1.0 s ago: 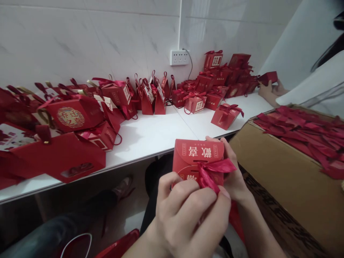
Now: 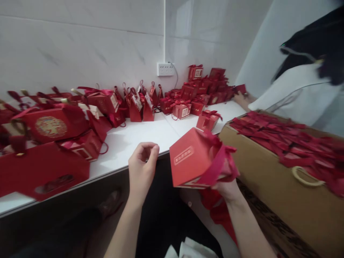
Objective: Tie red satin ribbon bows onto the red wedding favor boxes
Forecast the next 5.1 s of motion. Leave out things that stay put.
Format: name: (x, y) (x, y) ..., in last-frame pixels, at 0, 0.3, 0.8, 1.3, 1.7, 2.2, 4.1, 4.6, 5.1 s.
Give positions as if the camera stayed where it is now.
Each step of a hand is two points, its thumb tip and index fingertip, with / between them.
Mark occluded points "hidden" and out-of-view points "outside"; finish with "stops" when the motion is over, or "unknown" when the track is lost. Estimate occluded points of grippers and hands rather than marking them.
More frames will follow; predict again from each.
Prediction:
red favor box with gold lettering and satin bow: (199, 159) (245, 152) (221, 162) (232, 172) (238, 169) (247, 177) hidden hidden hidden
left hand: (158, 146)/(158, 149) (196, 161)/(195, 164) (182, 146)/(187, 147) (208, 151)/(202, 156) (271, 214)/(271, 215) (209, 148)/(205, 156) (193, 193)/(189, 188) unknown
right hand: (211, 185)/(210, 144) (269, 157)/(222, 144) (216, 186)/(262, 142) unknown

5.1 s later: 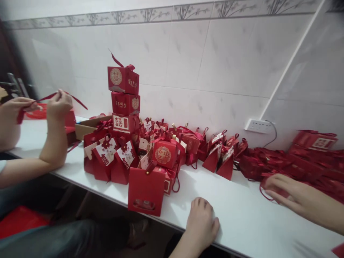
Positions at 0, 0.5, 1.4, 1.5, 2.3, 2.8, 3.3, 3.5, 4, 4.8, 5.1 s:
red favor box with round gold emblem and ribbon: (166, 153) (166, 153) (190, 170) (194, 174) (213, 205) (217, 214) (237, 221) (241, 226) (237, 228) (217, 215) (216, 212)
left hand: (216, 217)/(217, 210) (213, 216)/(214, 213) (168, 225)/(171, 219) (168, 218)/(170, 210) (203, 200)/(195, 212) (183, 169)/(181, 172) (205, 139)/(202, 150) (221, 136)/(227, 144) (217, 151)/(216, 151) (215, 206)/(216, 207) (213, 199)/(214, 201)
right hand: (254, 184)/(257, 187) (173, 154)/(179, 140) (195, 189)/(205, 161) (200, 194)/(211, 165) (237, 215)/(237, 229) (298, 197)/(306, 215) (294, 160)/(288, 172) (269, 147)/(254, 153) (239, 150)/(235, 149) (230, 217)/(224, 209) (227, 202)/(224, 203)

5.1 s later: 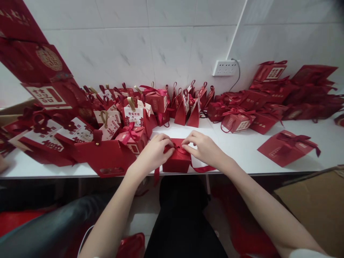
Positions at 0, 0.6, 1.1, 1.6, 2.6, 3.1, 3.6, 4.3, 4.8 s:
red favor box with round gold emblem and ribbon: (176, 157) (178, 156) (180, 156) (182, 156) (183, 156) (181, 155) (180, 155) (180, 153) (177, 131)
left hand: (173, 148)/(174, 149) (175, 146)/(176, 148) (176, 145)/(176, 146) (178, 142)/(178, 144) (180, 143)/(178, 144) (169, 134)/(172, 130) (161, 129)/(164, 123) (175, 98)/(176, 88) (178, 77)/(178, 74)
right hand: (184, 147)/(182, 148) (182, 145)/(182, 148) (184, 146)/(183, 146) (183, 147)/(184, 147) (184, 140)/(193, 147) (189, 141)/(195, 147) (198, 132)/(201, 134) (192, 104)/(191, 109) (187, 90)/(184, 92)

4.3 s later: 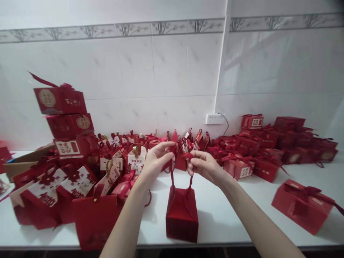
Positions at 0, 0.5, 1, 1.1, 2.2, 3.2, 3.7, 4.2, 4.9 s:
red favor box with round gold emblem and ribbon: (182, 214) (178, 186) (181, 180) (179, 180) (177, 180) (169, 184) (156, 188) (164, 190) (177, 194)
left hand: (175, 153)/(176, 144) (177, 137)/(177, 135) (173, 135)/(175, 132) (173, 134)/(175, 131) (180, 138)/(185, 134) (176, 137)/(177, 137) (176, 146)/(180, 146) (173, 144)/(177, 143) (150, 168)/(148, 169)
right hand: (190, 160)/(190, 162) (185, 147)/(183, 148) (184, 141)/(181, 143) (183, 143)/(182, 146) (177, 142)/(183, 143) (179, 147)/(174, 148) unknown

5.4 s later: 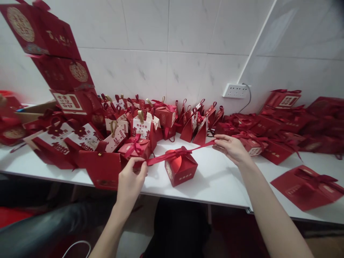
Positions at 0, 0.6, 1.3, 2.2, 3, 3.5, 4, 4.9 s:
red favor box with round gold emblem and ribbon: (181, 167) (180, 167) (181, 166) (182, 170) (185, 174) (186, 176) stops
left hand: (146, 164)/(144, 163) (135, 179)/(136, 178) (173, 168)/(169, 167) (168, 159)/(163, 166) (170, 165)/(162, 172) (177, 170)/(176, 166) (176, 160)/(170, 167) (176, 158)/(174, 164)
right hand: (212, 142)/(214, 137) (214, 148)/(217, 143) (194, 149)/(193, 150) (195, 161)/(203, 164) (202, 168)/(207, 172) (189, 161)/(186, 163) (186, 158)/(180, 156) (183, 160)/(180, 158)

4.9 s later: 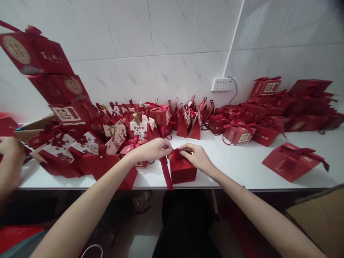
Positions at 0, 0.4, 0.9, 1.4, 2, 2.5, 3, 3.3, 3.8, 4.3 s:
left hand: (173, 151)/(171, 156) (171, 151)/(171, 155) (175, 147)/(175, 153) (178, 144)/(177, 145) (177, 154)/(178, 155) (178, 152)/(180, 153) (181, 151)/(177, 154) (181, 152)/(176, 155) (180, 151)/(175, 155) (178, 150)/(173, 155)
right hand: (180, 152)/(177, 151) (179, 152)/(177, 152) (180, 153)/(177, 154) (180, 154)/(177, 156) (181, 153)/(179, 153) (182, 152)/(181, 151) (183, 152)/(182, 151) (183, 152)/(181, 153) (185, 151)/(185, 150) (181, 157)/(181, 157)

